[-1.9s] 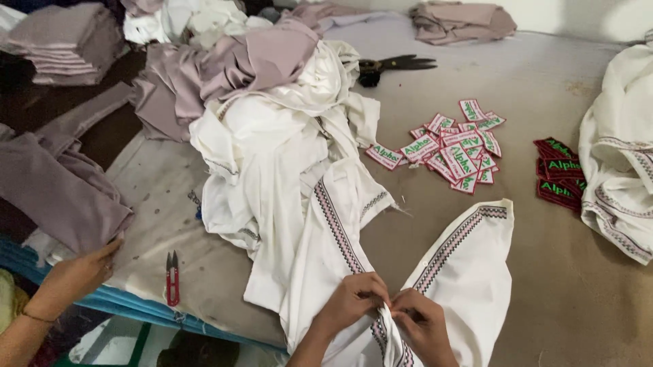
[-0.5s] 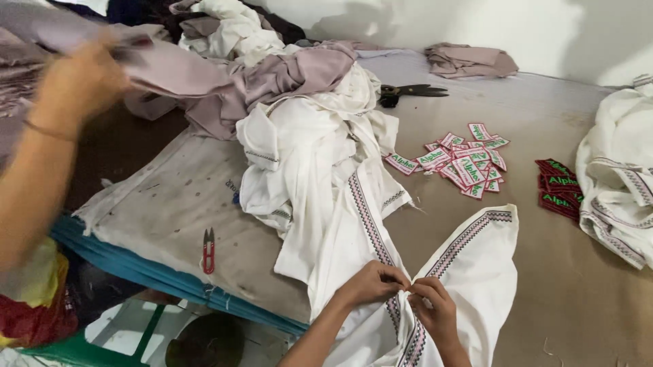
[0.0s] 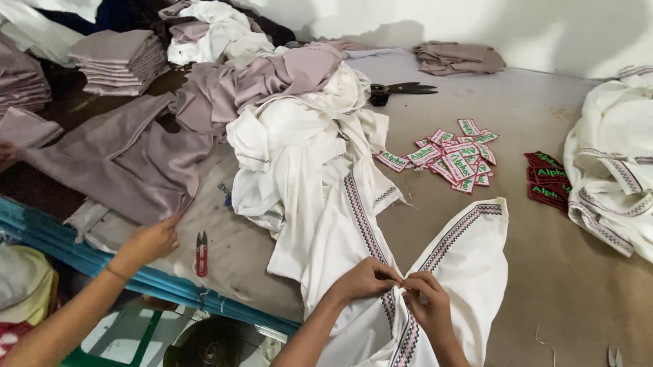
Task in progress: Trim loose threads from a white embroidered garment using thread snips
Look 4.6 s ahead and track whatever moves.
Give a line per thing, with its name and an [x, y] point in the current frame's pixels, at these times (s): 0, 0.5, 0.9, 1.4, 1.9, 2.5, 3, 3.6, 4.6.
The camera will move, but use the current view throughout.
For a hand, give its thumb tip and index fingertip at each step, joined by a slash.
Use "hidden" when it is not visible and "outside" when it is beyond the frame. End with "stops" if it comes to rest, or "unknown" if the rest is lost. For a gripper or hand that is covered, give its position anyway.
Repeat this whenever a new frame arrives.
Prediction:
left hand: [398, 286]/[405, 286] [402, 282]/[401, 283] [396, 285]/[406, 281] [393, 296]/[383, 292] [379, 271]/[383, 268] [369, 267]/[375, 261] [372, 264]/[374, 262] [366, 266]/[365, 265] [366, 264]/[363, 265]
right hand: [405, 289]/[402, 287] [409, 285]/[407, 279] [411, 289]/[405, 281] [444, 285]/[443, 281] [425, 279]/[420, 277] [428, 284]/[421, 282] [428, 286]/[417, 278] [423, 285]/[416, 277] [423, 285]/[418, 276]

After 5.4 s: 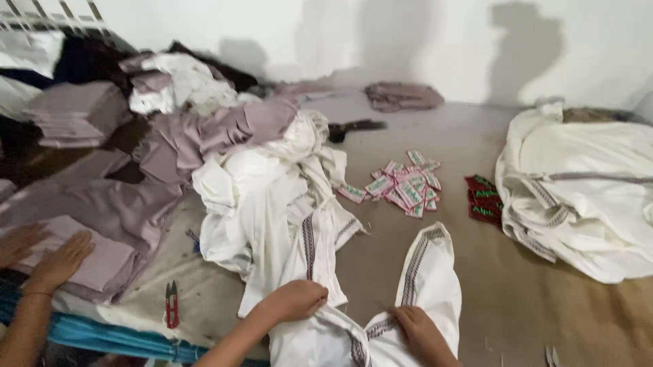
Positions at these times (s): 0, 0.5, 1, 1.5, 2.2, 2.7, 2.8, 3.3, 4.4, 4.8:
white shirt with embroidered trim: [362, 336] [370, 326] [372, 328] [372, 322] [356, 321] [356, 321] [355, 320] [355, 320] [355, 322] [356, 328]
left hand: [324, 301]/[318, 303] [322, 310]/[328, 296] [320, 308]/[317, 310] [341, 295]/[345, 292] [357, 304]/[360, 304] [359, 304]/[359, 302] [360, 302]/[359, 301] [363, 308]/[362, 309] [365, 313]/[365, 313] [362, 307]/[367, 310]
right hand: [399, 322]/[391, 308] [393, 335]/[393, 311] [394, 331]/[393, 311] [380, 312]/[377, 304] [364, 312]/[363, 305] [365, 308]/[367, 309] [364, 307]/[366, 308] [363, 309]/[365, 310] [364, 319]/[361, 314] [365, 319]/[366, 315]

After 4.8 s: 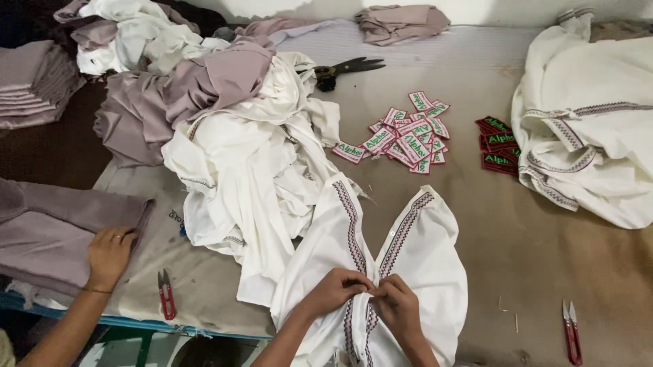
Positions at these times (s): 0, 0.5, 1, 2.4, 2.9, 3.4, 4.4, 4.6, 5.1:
white shirt with embroidered trim: [363, 311] [364, 314] [378, 319] [374, 308] [371, 312] [372, 310] [371, 316] [370, 315] [370, 308]
left hand: [368, 289]/[374, 292] [368, 289]/[374, 291] [380, 304]/[381, 299] [354, 260]/[353, 262] [350, 270]/[348, 265] [370, 254]/[371, 252] [354, 263]/[352, 259] [347, 266]/[348, 260] [343, 260]/[346, 259]
right hand: [372, 298]/[373, 295] [382, 298]/[381, 298] [406, 303]/[400, 281] [387, 272]/[386, 267] [384, 271]/[382, 265] [383, 270]/[385, 264] [390, 272]/[385, 267] stops

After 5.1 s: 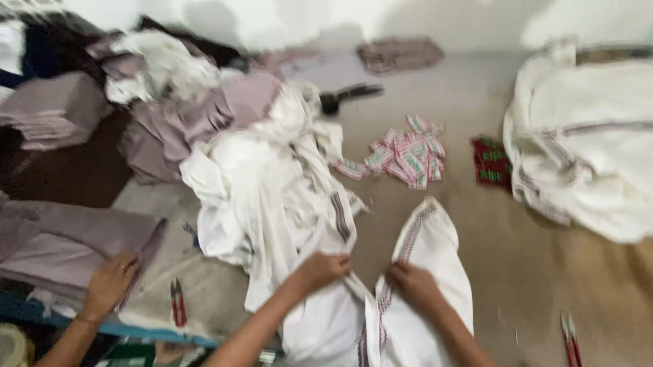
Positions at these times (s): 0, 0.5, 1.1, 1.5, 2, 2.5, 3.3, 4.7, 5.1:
white shirt with embroidered trim: [371, 316] [382, 284] [381, 283] [381, 285] [382, 283] [380, 293] [377, 289] [383, 303] [382, 305]
left hand: [345, 270]/[348, 269] [387, 259]/[390, 259] [385, 259]/[387, 258] [384, 258]/[385, 257] [389, 263]/[389, 263] [387, 266]/[389, 263] [388, 262]/[386, 260] [397, 270]/[398, 271] [399, 269]/[396, 271]
right hand: [389, 278]/[387, 274] [391, 275]/[386, 263] [396, 268]/[391, 267] [401, 282]/[392, 279] [399, 278]/[393, 275] [401, 272]/[399, 270] [391, 264]/[392, 260] [404, 275]/[401, 275] [401, 276]/[401, 274]

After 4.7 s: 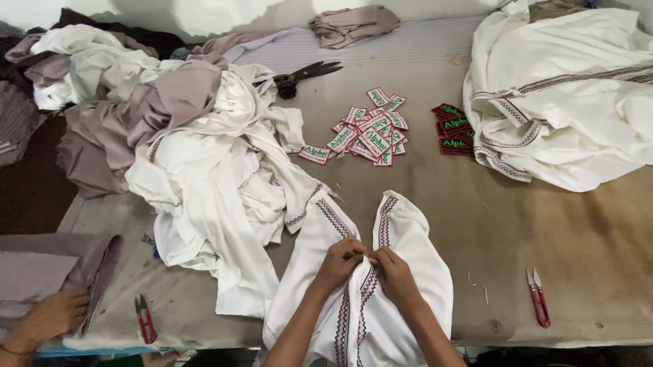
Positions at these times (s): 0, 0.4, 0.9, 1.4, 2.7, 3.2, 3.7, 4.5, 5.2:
white shirt with embroidered trim: [355, 291] [353, 293] [354, 286] [353, 284] [356, 281] [352, 234] [364, 276] [357, 276] [360, 271]
left hand: [365, 255]/[366, 257] [367, 254]/[364, 257] [363, 254]/[363, 255] [363, 256]/[364, 256] [362, 257]/[356, 257] [135, 240]/[137, 234] [123, 246]/[122, 248] [344, 263]/[348, 263] [371, 257]/[373, 259]

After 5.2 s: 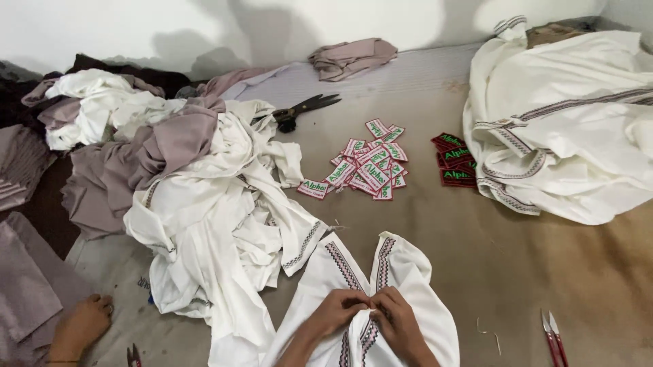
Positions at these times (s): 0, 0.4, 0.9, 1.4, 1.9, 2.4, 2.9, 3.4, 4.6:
white shirt with embroidered trim: [358, 324] [350, 340] [353, 339] [360, 340] [356, 354] [358, 352] [362, 355] [370, 359] [368, 364]
left hand: [370, 308]/[373, 309] [363, 315]/[363, 317] [362, 320]/[365, 320] [360, 327]/[368, 315] [357, 326]/[366, 315] [360, 329]/[367, 319] [364, 338]/[368, 329] [368, 351]/[364, 328] [344, 298]/[344, 291]
right hand: [371, 308]/[371, 309] [363, 319]/[367, 323] [369, 329]/[349, 308] [377, 318]/[370, 309] [376, 324]/[371, 318] [377, 340]/[370, 324] [393, 341]/[386, 330] [433, 339]/[428, 329] [387, 311]/[381, 306]

